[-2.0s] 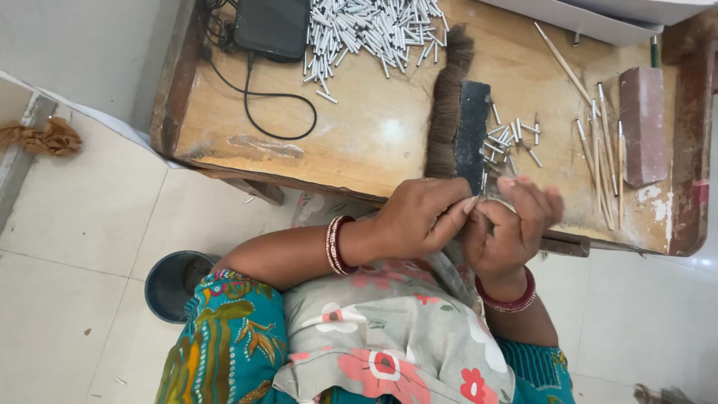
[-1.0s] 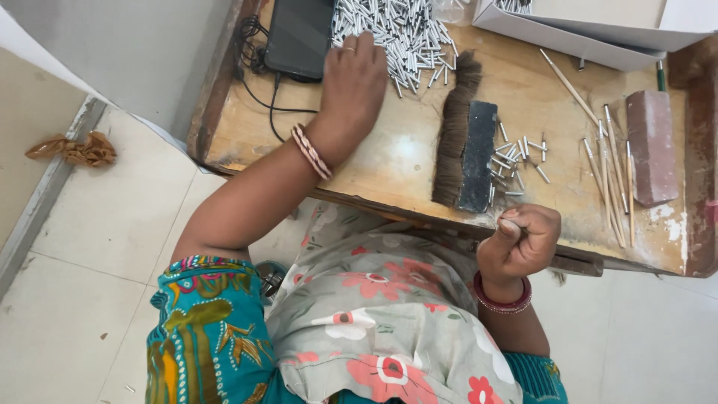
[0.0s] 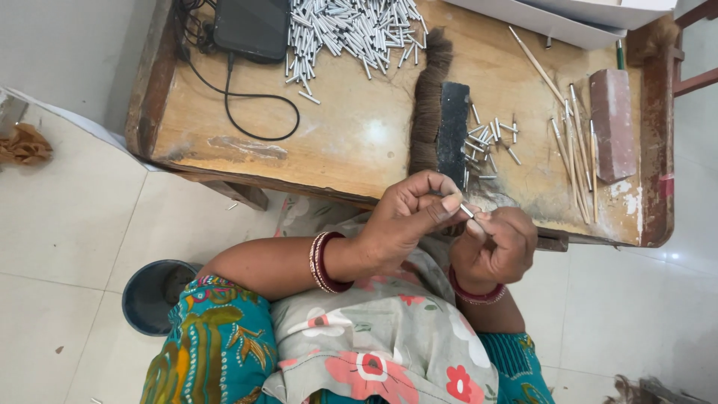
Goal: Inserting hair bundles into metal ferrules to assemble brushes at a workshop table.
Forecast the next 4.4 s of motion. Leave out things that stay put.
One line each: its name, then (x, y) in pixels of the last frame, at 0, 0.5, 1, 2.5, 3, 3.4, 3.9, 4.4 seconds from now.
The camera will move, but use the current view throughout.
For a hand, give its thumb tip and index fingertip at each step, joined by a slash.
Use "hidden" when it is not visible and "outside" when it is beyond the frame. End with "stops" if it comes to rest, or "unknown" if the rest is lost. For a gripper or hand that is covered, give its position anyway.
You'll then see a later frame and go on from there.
small tuft of brown hair: hidden hidden hidden hidden (466, 190) (460, 203) (455, 220) (477, 212)
left hand: (452, 199)/(458, 198) (448, 210)/(452, 206) (448, 217)/(455, 213) (408, 191)/(415, 167) (416, 198)/(418, 175) (453, 205)/(444, 204) (454, 209)/(445, 202) (349, 43)/(349, 40)
right hand: (473, 218)/(488, 218) (476, 214)/(483, 217) (459, 221)/(477, 220) (426, 184)/(431, 188) (471, 191)/(480, 187) (464, 207)/(473, 205) (467, 218)/(473, 214) (500, 212)/(505, 205)

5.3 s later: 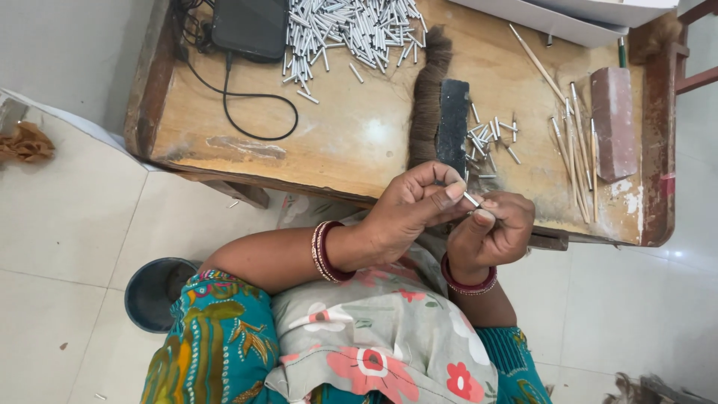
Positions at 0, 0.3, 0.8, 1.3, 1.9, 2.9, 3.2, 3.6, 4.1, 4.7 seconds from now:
small silver metal ferrule: (471, 200) (468, 202) (468, 207) (469, 211) (463, 212) (517, 129) (530, 108) stops
small tuft of brown hair: (480, 208) (471, 208) (475, 212) (473, 216) (467, 215) hidden hidden hidden hidden hidden
left hand: (453, 187)/(458, 188) (452, 199)/(457, 191) (451, 201)/(455, 197) (449, 206)/(458, 199) (446, 207)/(453, 202) (442, 183)/(445, 160) (422, 189)/(438, 135) (452, 180)/(439, 122) (411, 174)/(430, 120) (417, 186)/(418, 153)
right hand: (486, 217)/(492, 207) (463, 203)/(481, 204) (460, 222)/(491, 208) (466, 208)/(482, 209) (457, 209)/(473, 213) (475, 200)/(485, 193) (467, 183)/(483, 166) (450, 184)/(458, 177) (515, 207)/(486, 133) (428, 176)/(432, 178)

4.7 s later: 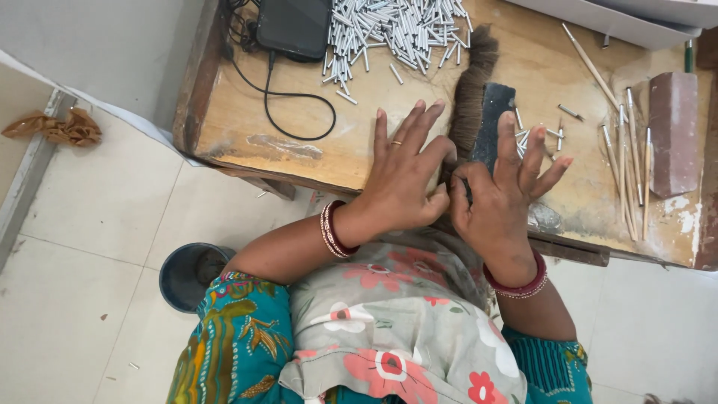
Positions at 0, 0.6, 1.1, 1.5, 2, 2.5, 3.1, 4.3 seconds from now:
small silver metal ferrule: (396, 73) (396, 73) (396, 73) (396, 73) (444, 130) (503, 199) (499, 207) (500, 220)
small tuft of brown hair: hidden (498, 183) (488, 203) (491, 211) (498, 208) (512, 206) (506, 214) (499, 225)
left hand: (444, 187)/(447, 154) (458, 188)/(455, 167) (482, 207)/(478, 206) (431, 135)/(437, 125) (473, 147)/(477, 138) (485, 187)/(493, 186) (479, 200)/(485, 194) (480, 214)/(484, 218)
right hand: (456, 177)/(460, 180) (509, 186)/(515, 181) (482, 216)/(490, 194) (510, 211)/(513, 206) (516, 208)/(521, 201) (523, 216)/(522, 206) (489, 226)/(517, 214) (491, 213)/(507, 219)

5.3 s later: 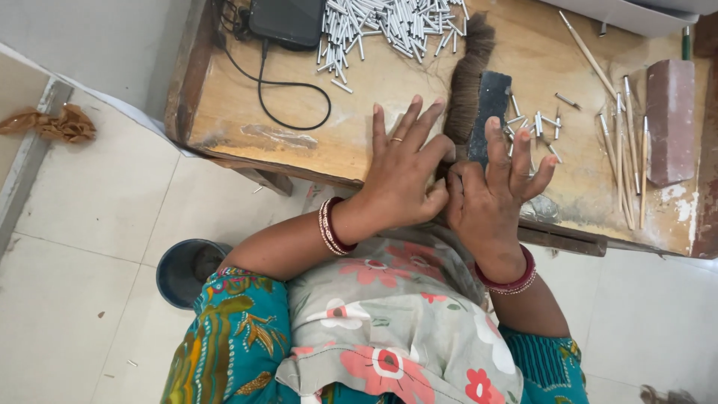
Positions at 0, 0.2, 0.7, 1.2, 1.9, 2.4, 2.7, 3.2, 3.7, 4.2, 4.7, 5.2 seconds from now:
small silver metal ferrule: hidden hidden hidden hidden hidden (506, 200) (500, 204) (499, 207) (500, 216) (498, 217) hidden hidden
small tuft of brown hair: hidden hidden (484, 199) (479, 205) (505, 207) (515, 208) (508, 212) (507, 213) hidden hidden hidden hidden
left hand: (441, 182)/(447, 150) (448, 184)/(445, 167) (468, 198)/(462, 188) (477, 207)/(470, 210) (401, 57)/(409, 42) (490, 190)/(495, 187) (483, 191)/(490, 191) (483, 204)/(488, 202) (486, 215)/(489, 211) (483, 212)/(484, 216) (443, 199)/(461, 118) (432, 153)/(414, 106)
right hand: (454, 172)/(459, 178) (461, 171)/(466, 176) (489, 204)/(499, 201) (476, 211)/(483, 205) (533, 206)/(536, 198) (524, 217)/(523, 206) (515, 220)/(521, 211) (480, 225)/(526, 210) (499, 213)/(511, 215) (494, 215)/(511, 215) (513, 173)/(539, 161) (459, 190)/(467, 184)

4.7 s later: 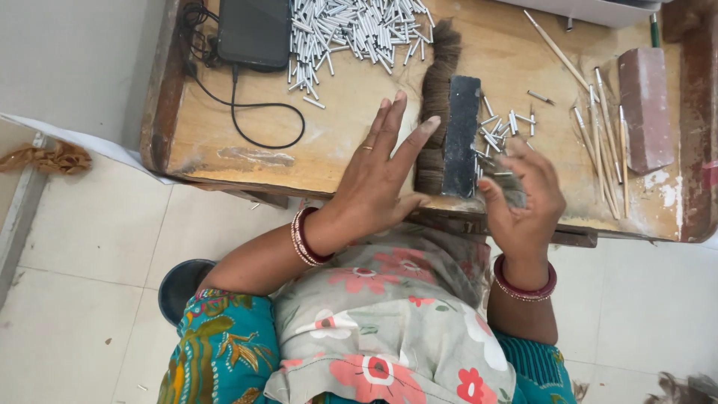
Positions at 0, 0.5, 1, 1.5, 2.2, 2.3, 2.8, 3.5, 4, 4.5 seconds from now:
small tuft of brown hair: hidden hidden hidden (467, 201) (461, 200) (472, 202) (477, 199) (489, 204) (486, 210) (479, 212)
left hand: (425, 199)/(433, 119) (407, 155)/(386, 110) (425, 188)/(420, 178) (452, 199)/(441, 200) (454, 192)/(442, 187) (391, 107)/(399, 93) (416, 88)/(422, 74) (465, 187)/(471, 187) (457, 199)/(463, 192) (463, 206)/(463, 211)
right hand: (489, 168)/(513, 155) (440, 190)/(447, 183) (436, 176)/(442, 178) (466, 202)/(476, 201) (470, 201)/(473, 200) (487, 196)/(489, 195) (495, 200)/(502, 192) (494, 212)/(500, 200) (472, 217)/(499, 205) (474, 204)/(487, 205)

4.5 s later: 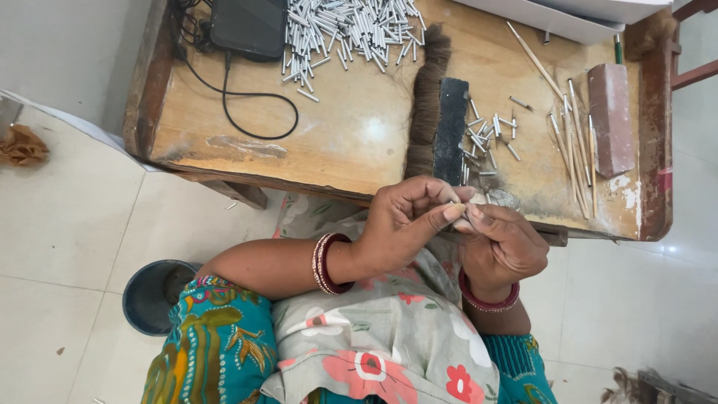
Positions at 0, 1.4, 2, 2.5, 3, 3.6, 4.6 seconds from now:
small silver metal ferrule: hidden hidden hidden hidden hidden (479, 192) (471, 210)
small tuft of brown hair: hidden hidden (458, 205) (459, 209) (467, 215) (482, 201) (479, 215)
left hand: (454, 213)/(453, 217) (408, 194)/(412, 166) (439, 201)/(434, 174) (456, 214)/(444, 216) (341, 74)/(341, 64) (471, 189)/(475, 184) (454, 204)/(459, 202)
right hand: (464, 211)/(476, 212) (421, 181)/(426, 183) (466, 211)/(478, 208) (449, 216)/(462, 209) (492, 211)/(495, 209) (494, 209)/(489, 200) (477, 214)/(494, 215)

